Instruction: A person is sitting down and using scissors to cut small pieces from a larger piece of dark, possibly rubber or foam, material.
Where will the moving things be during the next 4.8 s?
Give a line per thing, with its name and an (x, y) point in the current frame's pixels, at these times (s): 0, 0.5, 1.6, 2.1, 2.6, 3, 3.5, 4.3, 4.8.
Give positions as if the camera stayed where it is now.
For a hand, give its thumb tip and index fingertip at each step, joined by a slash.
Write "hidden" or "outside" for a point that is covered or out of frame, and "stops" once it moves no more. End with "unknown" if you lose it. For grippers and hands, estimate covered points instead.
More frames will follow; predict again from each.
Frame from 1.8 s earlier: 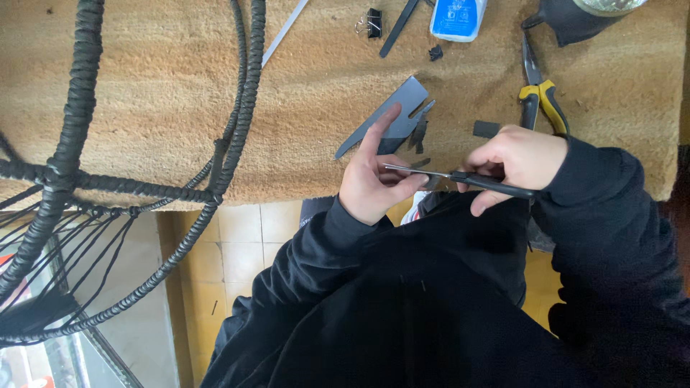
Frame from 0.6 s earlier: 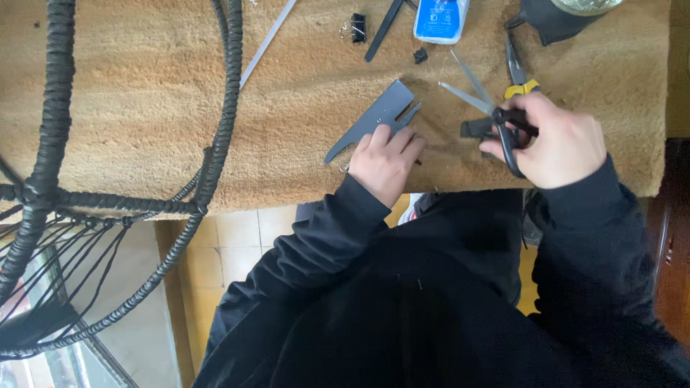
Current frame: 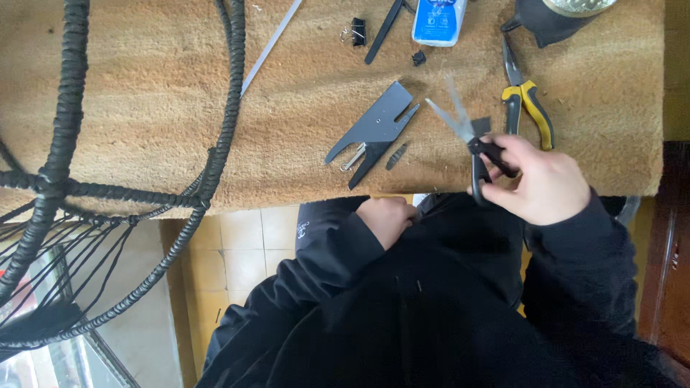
black-handled scissors: (474, 144) (452, 146) (448, 162) (478, 209) (454, 214) (438, 210) (414, 212) (421, 158) (423, 141)
dark rolled strip that unfolds into a sheet: hidden hidden hidden (390, 161) (426, 180) (420, 187) (410, 192) (386, 166) (409, 172)
left hand: (410, 225)/(412, 227) (392, 161)/(403, 150) (409, 81)/(404, 72) (389, 159)/(406, 133) (413, 210)/(446, 172) (412, 219)/(444, 178) (398, 222)/(431, 186) (390, 177)/(386, 122) (409, 175)/(404, 115)
right hand: (482, 191)/(491, 144) (472, 191)/(472, 150) (461, 203)/(464, 170) (483, 276)/(468, 222) (468, 273)/(438, 221) (440, 259)/(430, 217) (410, 261)/(409, 227) (440, 200)/(452, 159) (414, 191)/(420, 169)

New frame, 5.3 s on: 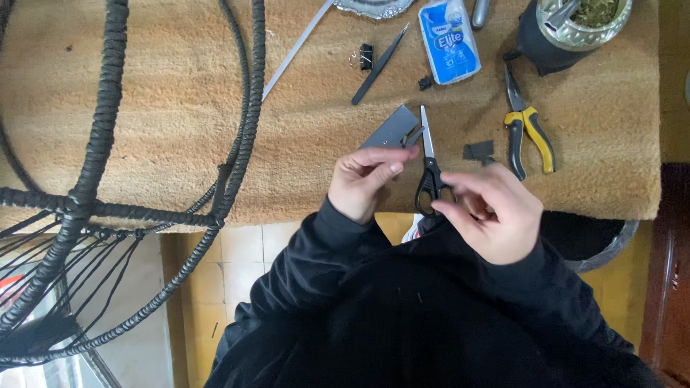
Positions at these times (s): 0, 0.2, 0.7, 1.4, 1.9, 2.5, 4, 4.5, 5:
dark rolled strip that unfolds into a sheet: (408, 143) (426, 177) (431, 179) (431, 185) (431, 192) (426, 199) (429, 203) (429, 196) (423, 190)
left hand: (406, 168)/(408, 157) (425, 177)/(410, 145) (415, 175)/(415, 172) (426, 196)/(423, 184) (432, 200)/(421, 190) (428, 207)/(420, 166) (424, 200)/(419, 205) (429, 196)/(417, 196) (430, 205)/(414, 202)
right hand: (437, 202)/(443, 181) (420, 191)/(437, 169) (447, 184)/(447, 183) (450, 178)/(455, 225) (433, 202)/(441, 193) (437, 204)/(427, 207) (435, 206)/(428, 214) (429, 195)/(435, 198) (430, 202)/(432, 200)

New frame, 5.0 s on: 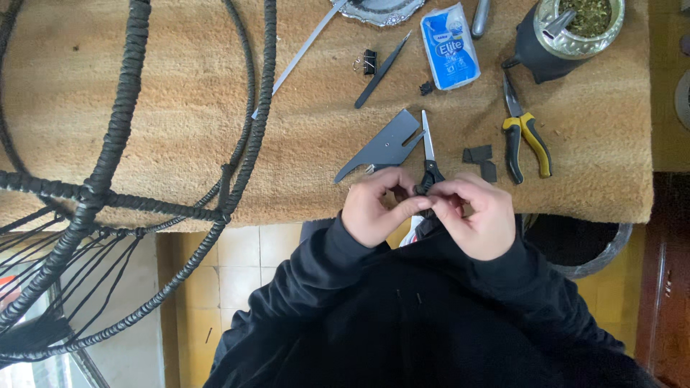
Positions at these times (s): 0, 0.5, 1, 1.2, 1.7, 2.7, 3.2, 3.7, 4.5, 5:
left hand: (430, 205)/(414, 202) (423, 193)/(415, 188) (415, 192)/(415, 192) (402, 187)/(406, 185) (421, 187)/(419, 188) (423, 192)/(416, 169) (419, 191)/(408, 173) (431, 204)/(417, 199) (416, 195)/(420, 197) (431, 203)/(423, 225)
right hand: (429, 202)/(431, 200) (438, 192)/(438, 196) (424, 195)/(428, 204) (452, 191)/(455, 192) (430, 197)/(436, 195) (431, 188)/(430, 192) (444, 193)/(446, 190) (438, 200)/(441, 196) (432, 182)/(445, 192) (431, 178)/(445, 192)

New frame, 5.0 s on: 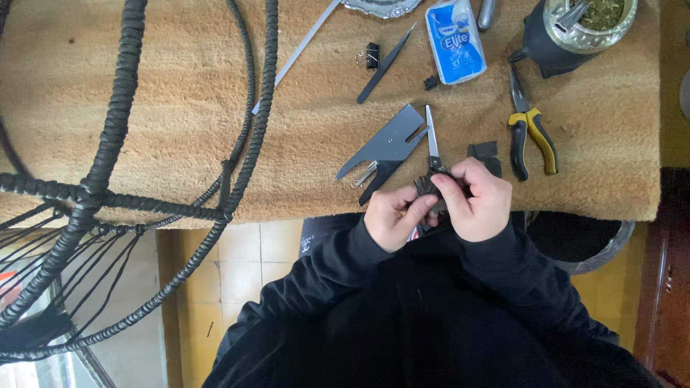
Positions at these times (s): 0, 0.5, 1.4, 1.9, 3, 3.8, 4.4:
black-handled scissors: (434, 162) (434, 162) (434, 162) (434, 162) (434, 162) (434, 164) (453, 193)
dark rolled strip that unfolds into a sheet: (429, 188) (425, 199) (431, 211) (466, 182) (428, 202) (413, 185) (406, 170)
left hand: (438, 203)/(428, 224) (424, 210)/(415, 232) (425, 202)/(422, 226) (406, 209)/(419, 219) (446, 212)/(423, 246) (406, 177)/(406, 170) (412, 183)/(403, 160)
right hand: (437, 177)/(451, 192) (426, 187)/(443, 192) (423, 192)/(432, 199) (476, 150)/(483, 163) (425, 183)/(429, 190) (434, 210)/(450, 188) (435, 238)/(443, 200)

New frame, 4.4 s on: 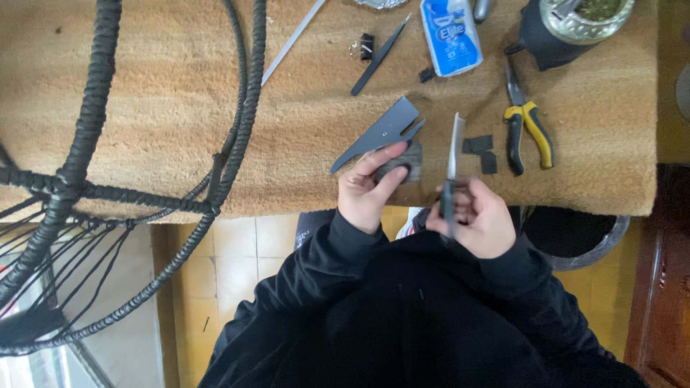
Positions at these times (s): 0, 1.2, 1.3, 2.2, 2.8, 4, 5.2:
black-handled scissors: (450, 185) (434, 196) (433, 196) (482, 170) (442, 199) (435, 194) (482, 209)
dark rolled strip that unfolds into a sheet: (401, 162) (414, 173) (413, 172) (427, 182) (422, 160) (428, 168) (444, 199)
left hand: (408, 175)/(399, 151) (428, 184)/(419, 153) (427, 184)/(419, 154) (402, 178)/(403, 170) (416, 179)/(411, 148) (424, 187)/(425, 155) (430, 213)/(454, 189)
right hand: (430, 231)/(439, 193) (413, 228)/(426, 214) (413, 226)/(425, 213) (442, 190)/(457, 181) (416, 234)/(429, 207) (413, 221)/(421, 214) (501, 251)/(486, 224)

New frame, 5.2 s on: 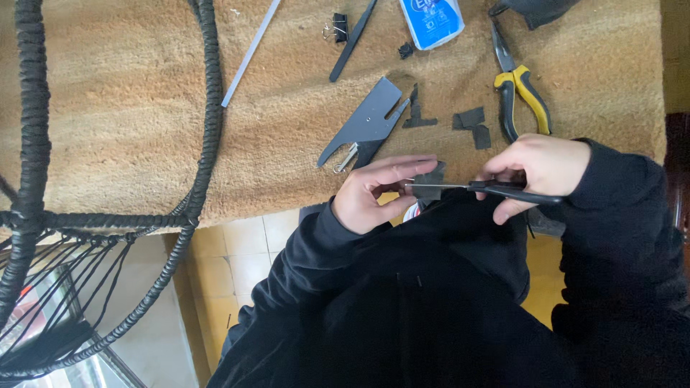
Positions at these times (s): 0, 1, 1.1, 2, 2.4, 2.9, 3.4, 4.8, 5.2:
black-handled scissors: (474, 186) (469, 182) (468, 181) (559, 163) (516, 154) (493, 155) (485, 154) (512, 82) (538, 99)
dark rolled strip that unfolds into a sheet: (428, 183) (432, 182) (430, 181) (472, 114) (444, 137) (455, 147) (454, 147) (477, 122) (477, 122)
left hand: (416, 198)/(436, 172) (420, 196)/(439, 171) (418, 195)/(437, 170) (469, 129)/(483, 101) (441, 149)/(410, 95) (447, 152)/(423, 98) (444, 149)/(424, 98) (423, 147)/(426, 113) (426, 125)/(429, 117)
right hand: (497, 228)/(481, 202) (493, 224)/(482, 197) (491, 222)/(486, 197) (565, 211)/(562, 189) (532, 209)/(520, 175) (509, 207)/(494, 168) (500, 204)/(492, 172) (499, 125)/(526, 72) (542, 144)/(560, 102)

